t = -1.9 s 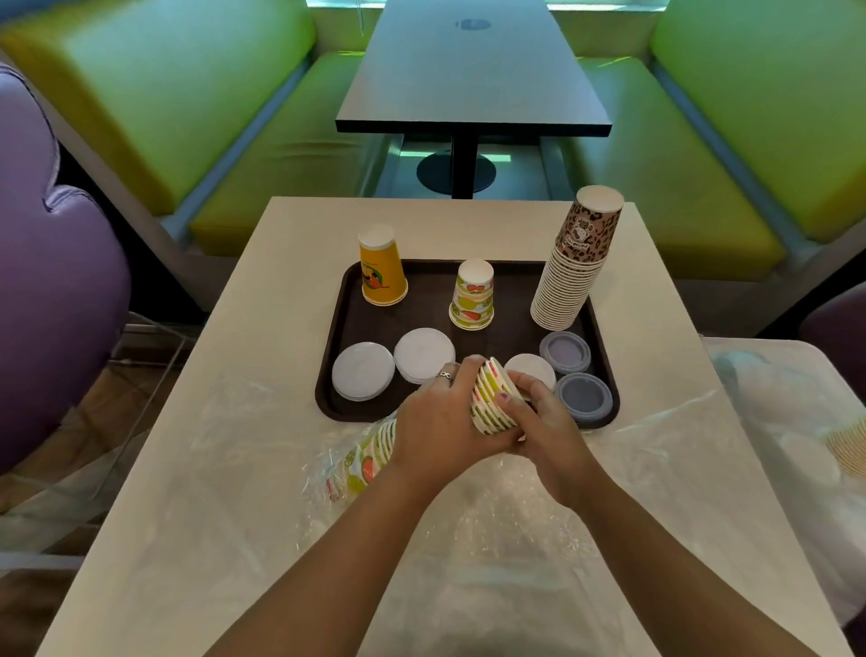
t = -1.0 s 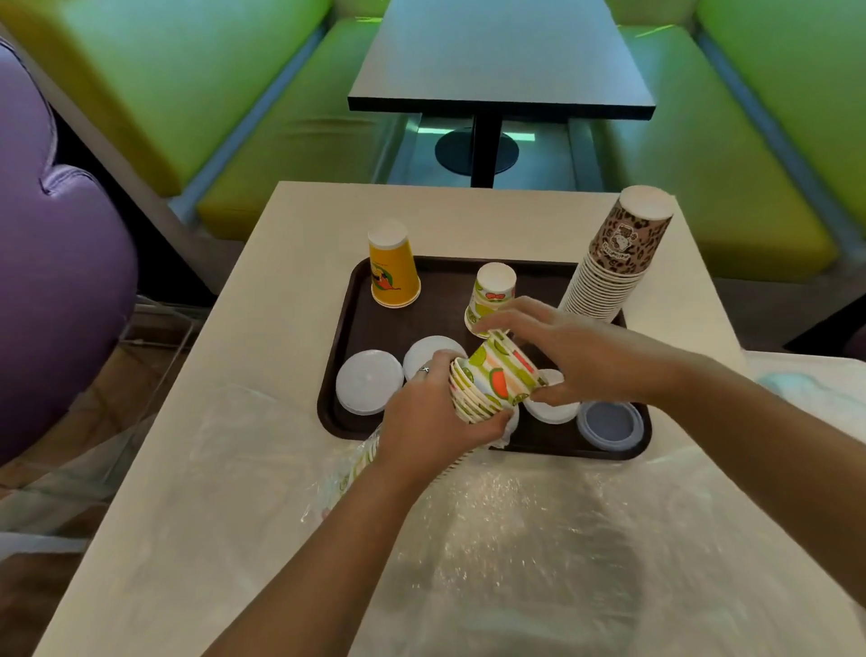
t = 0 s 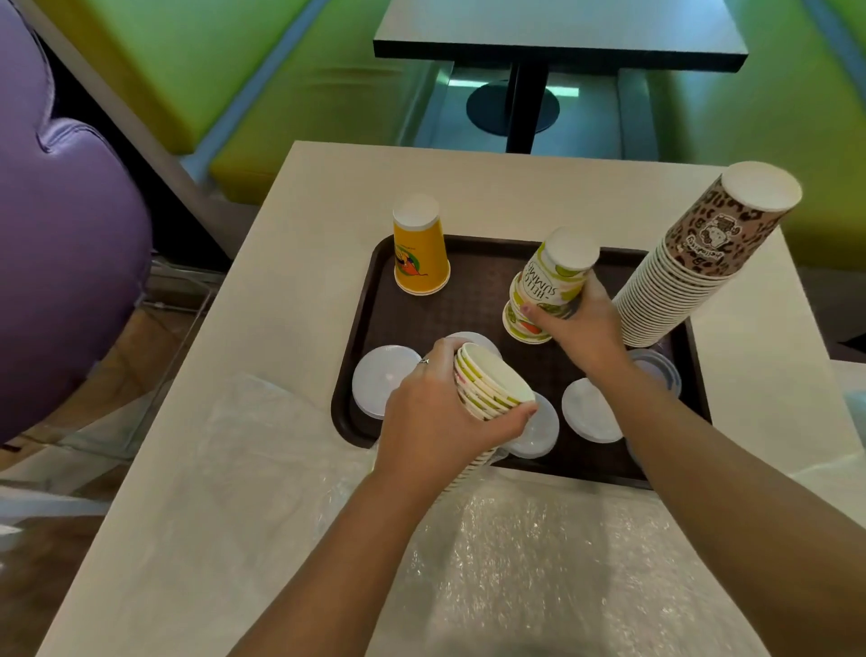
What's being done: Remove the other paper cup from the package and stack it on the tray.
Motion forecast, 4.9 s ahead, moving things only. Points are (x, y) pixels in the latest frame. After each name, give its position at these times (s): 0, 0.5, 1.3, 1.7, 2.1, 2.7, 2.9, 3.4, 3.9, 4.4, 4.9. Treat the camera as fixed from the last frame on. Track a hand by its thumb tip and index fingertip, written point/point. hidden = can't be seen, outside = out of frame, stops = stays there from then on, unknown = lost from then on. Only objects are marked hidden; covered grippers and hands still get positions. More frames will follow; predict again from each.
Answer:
stack of fruit-print paper cups in plastic sleeve: (480, 404) (482, 404) (481, 451) (500, 453) (475, 459) (459, 404) (457, 410) (463, 402) (467, 402) (425, 426) (434, 400)
fruit-print paper cup: (555, 275) (546, 294) (541, 308) (541, 308) (541, 308) (541, 308) (541, 308) hidden hidden hidden hidden
fruit-print paper cup: hidden hidden hidden hidden (551, 473) (573, 244) (559, 264) (542, 292) (533, 327) stops
left hand: (539, 408)/(482, 340) (540, 408)/(483, 337) (539, 459)/(492, 363) (570, 474)/(510, 377) (554, 465)/(496, 374) (520, 412)/(469, 326) (522, 413)/(468, 325) (527, 412)/(473, 325) (535, 425)/(455, 302) (461, 457)/(400, 376) (483, 426)/(413, 326)
right hand: (520, 309)/(555, 271) (522, 331)/(582, 280) (478, 417)/(497, 340) (498, 427)/(502, 351) (552, 451)/(534, 348) (542, 286)/(595, 234) (524, 293)/(579, 256) (518, 326)/(562, 290) (444, 482)/(492, 324) (401, 488)/(445, 362) (394, 491)/(430, 381)

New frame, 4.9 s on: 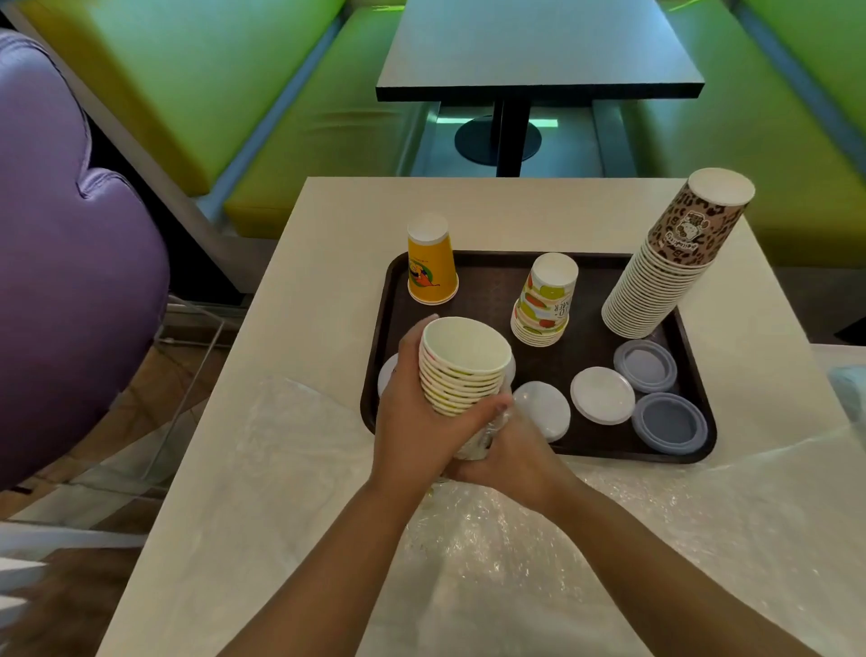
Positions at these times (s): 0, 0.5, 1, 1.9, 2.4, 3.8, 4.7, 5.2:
stack of fruit-print paper cups in plastic sleeve: (461, 383) (492, 387) (487, 400) (481, 391) (481, 391) (487, 410) (485, 400) (492, 393)
fruit-print paper cup: hidden hidden (517, 346) (554, 262) (552, 286) (557, 270) hidden hidden
fruit-print paper cup: hidden hidden hidden hidden hidden (515, 335) (557, 274) (571, 270)
left hand: (507, 400)/(442, 317) (534, 392)/(488, 325) (539, 394)/(494, 338) (525, 374)/(484, 329) (525, 374)/(477, 333) (540, 384)/(486, 338) (533, 380)/(481, 329) (530, 395)/(472, 311)
right hand: (430, 469)/(454, 372) (498, 366)/(498, 313) (537, 328)/(519, 279) (532, 284)/(565, 247) (537, 309)/(590, 250) (519, 356)/(498, 306) (533, 307)/(576, 266) (475, 388)/(479, 336)

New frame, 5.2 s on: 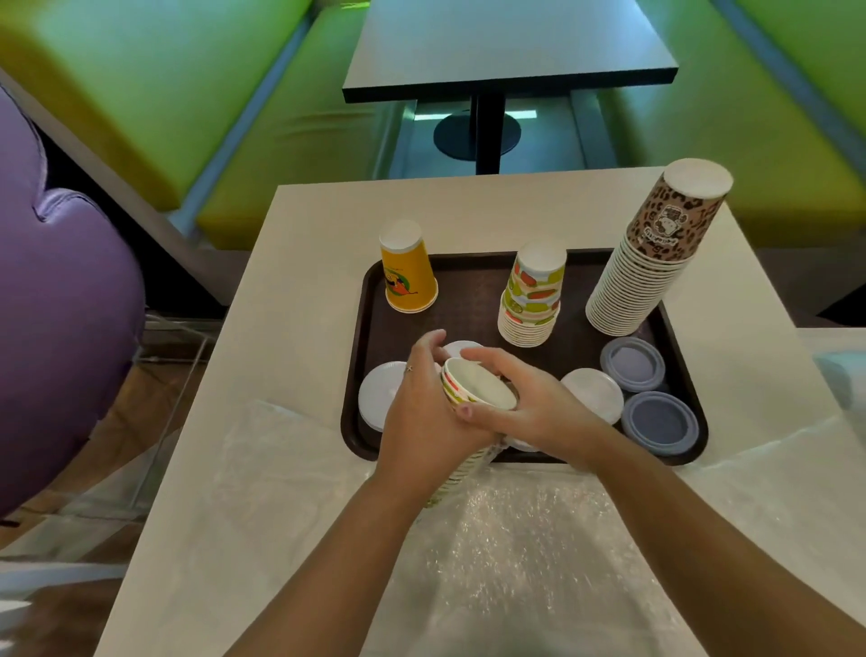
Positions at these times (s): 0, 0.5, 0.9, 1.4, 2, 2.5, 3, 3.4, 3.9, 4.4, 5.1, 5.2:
stack of fruit-print paper cups in plastic sleeve: (472, 409) (479, 409) (483, 409) (473, 423) (462, 430) (458, 425) (462, 430) (473, 428) (471, 441) (465, 440) stops
fruit-print paper cup: hidden hidden hidden (520, 375) (532, 221) (534, 269) (537, 275) (537, 275) (537, 275) (537, 275) hidden hidden
fruit-print paper cup: hidden hidden hidden hidden hidden hidden hidden hidden (510, 377) (515, 242) (539, 260) (539, 266)
left hand: (512, 409)/(447, 323) (523, 434)/(469, 355) (530, 427)/(478, 353) (524, 413)/(479, 353) (511, 397)/(466, 349) (506, 392)/(460, 351) (515, 393)/(463, 354) (527, 415)/(485, 356) (527, 423)/(489, 365) (515, 407)/(473, 356) (512, 401)/(468, 354) (512, 401)/(468, 353)
right hand: (453, 405)/(455, 349) (476, 388)/(487, 338) (483, 382)/(487, 335) (526, 396)/(479, 340) (516, 275)/(555, 208) (512, 309)/(548, 271) (502, 318)/(513, 292) (477, 394)/(471, 332) (516, 406)/(479, 331) (521, 289)/(537, 209) (508, 298)/(545, 261) (508, 302)/(545, 266)

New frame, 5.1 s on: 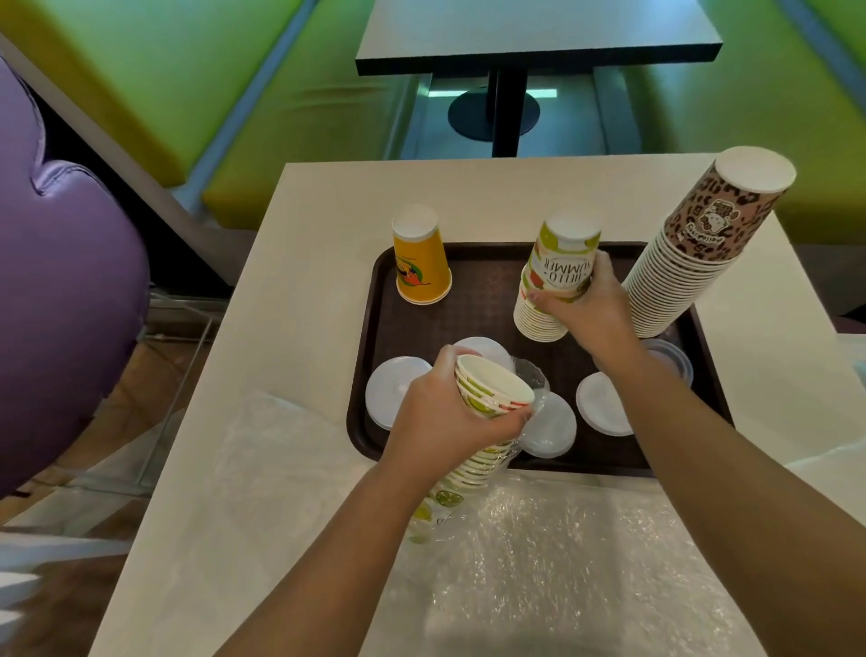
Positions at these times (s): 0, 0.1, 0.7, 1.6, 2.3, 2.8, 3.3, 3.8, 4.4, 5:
stack of fruit-print paper cups in plastic sleeve: (476, 444) (476, 445) (505, 420) (495, 434) (495, 427) (482, 439) (484, 444) (487, 442) (477, 453) (463, 431)
fruit-print paper cup: (563, 255) (563, 261) (582, 284) stops
fruit-print paper cup: hidden hidden hidden hidden hidden hidden hidden hidden (518, 381) (546, 216)
left hand: (532, 409)/(484, 355) (532, 409)/(484, 354) (577, 449)/(502, 348) (534, 483)/(469, 393) (543, 411)/(481, 344) (545, 413)/(497, 354) (540, 412)/(498, 371) (535, 400)/(495, 351) (535, 389)/(507, 357) (509, 359)/(477, 329)
right hand: (527, 294)/(569, 255) (527, 299)/(568, 261) (556, 363)/(544, 290) (458, 488)/(493, 399) (537, 386)/(515, 369) (515, 381)/(514, 349) (506, 386)/(509, 342) (507, 369)/(502, 334) (525, 378)/(488, 336) (531, 263)/(578, 183)

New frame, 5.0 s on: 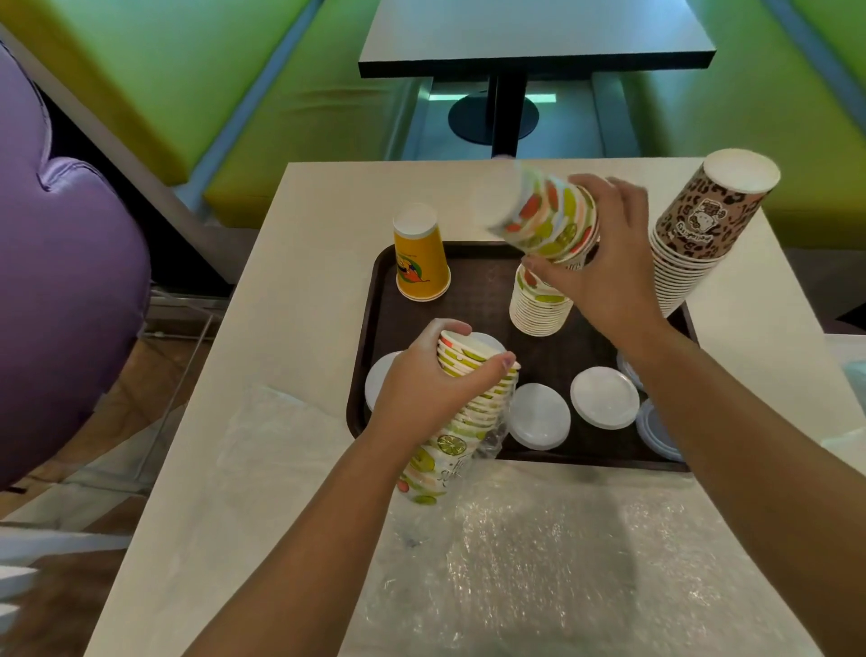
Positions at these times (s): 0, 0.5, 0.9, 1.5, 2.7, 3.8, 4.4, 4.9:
stack of fruit-print paper cups in plastic sleeve: (460, 420) (461, 421) (463, 425) (491, 420) (465, 433) (472, 431) (494, 416) (494, 414)
fruit-print paper cup: (541, 213) (562, 238) (561, 244) (566, 255) (566, 255) hidden hidden hidden
fruit-print paper cup: hidden hidden hidden hidden (583, 192) (572, 223) stops
left hand: (505, 350)/(475, 323) (506, 358)/(477, 329) (515, 370)/(479, 333) (544, 427)/(500, 362) (525, 380)/(483, 342) (531, 403)/(474, 333) (544, 443)/(499, 369) (544, 426)/(504, 359)
right hand: (527, 259)/(574, 182) (530, 272)/(574, 241) (539, 285)/(590, 254) (487, 409)/(495, 351) (549, 244)/(602, 176) (492, 336)/(504, 289) (496, 394)/(499, 356) (498, 394)/(498, 351)

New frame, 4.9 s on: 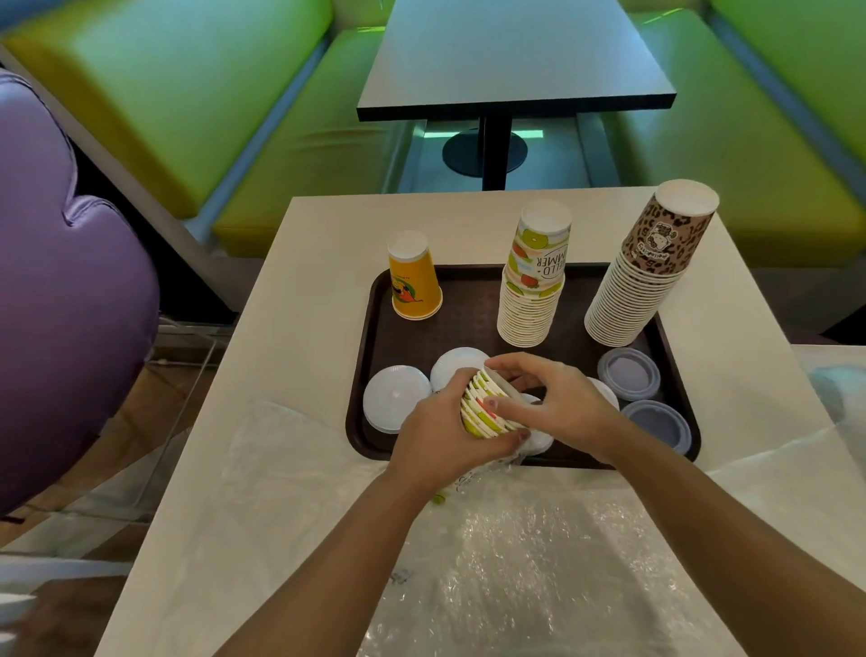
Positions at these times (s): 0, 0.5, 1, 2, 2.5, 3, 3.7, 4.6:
stack of fruit-print paper cups in plastic sleeve: (480, 417) (465, 428) (462, 412) (463, 406) (461, 408) (467, 411) (476, 393) (467, 401)
fruit-print paper cup: hidden (510, 373) (503, 319) (544, 234) stops
left hand: (525, 426)/(489, 368) (512, 410)/(480, 368) (499, 377)/(470, 350) (502, 397)/(459, 338) (498, 403)/(459, 365) (508, 411)/(466, 365) (517, 402)/(465, 352) (500, 413)/(463, 360)
right hand: (483, 398)/(483, 359) (511, 385)/(481, 342) (535, 329)/(510, 268) (513, 271)/(553, 237) (450, 355)/(451, 319) (470, 384)/(459, 356) (499, 376)/(481, 366) (513, 377)/(471, 317)

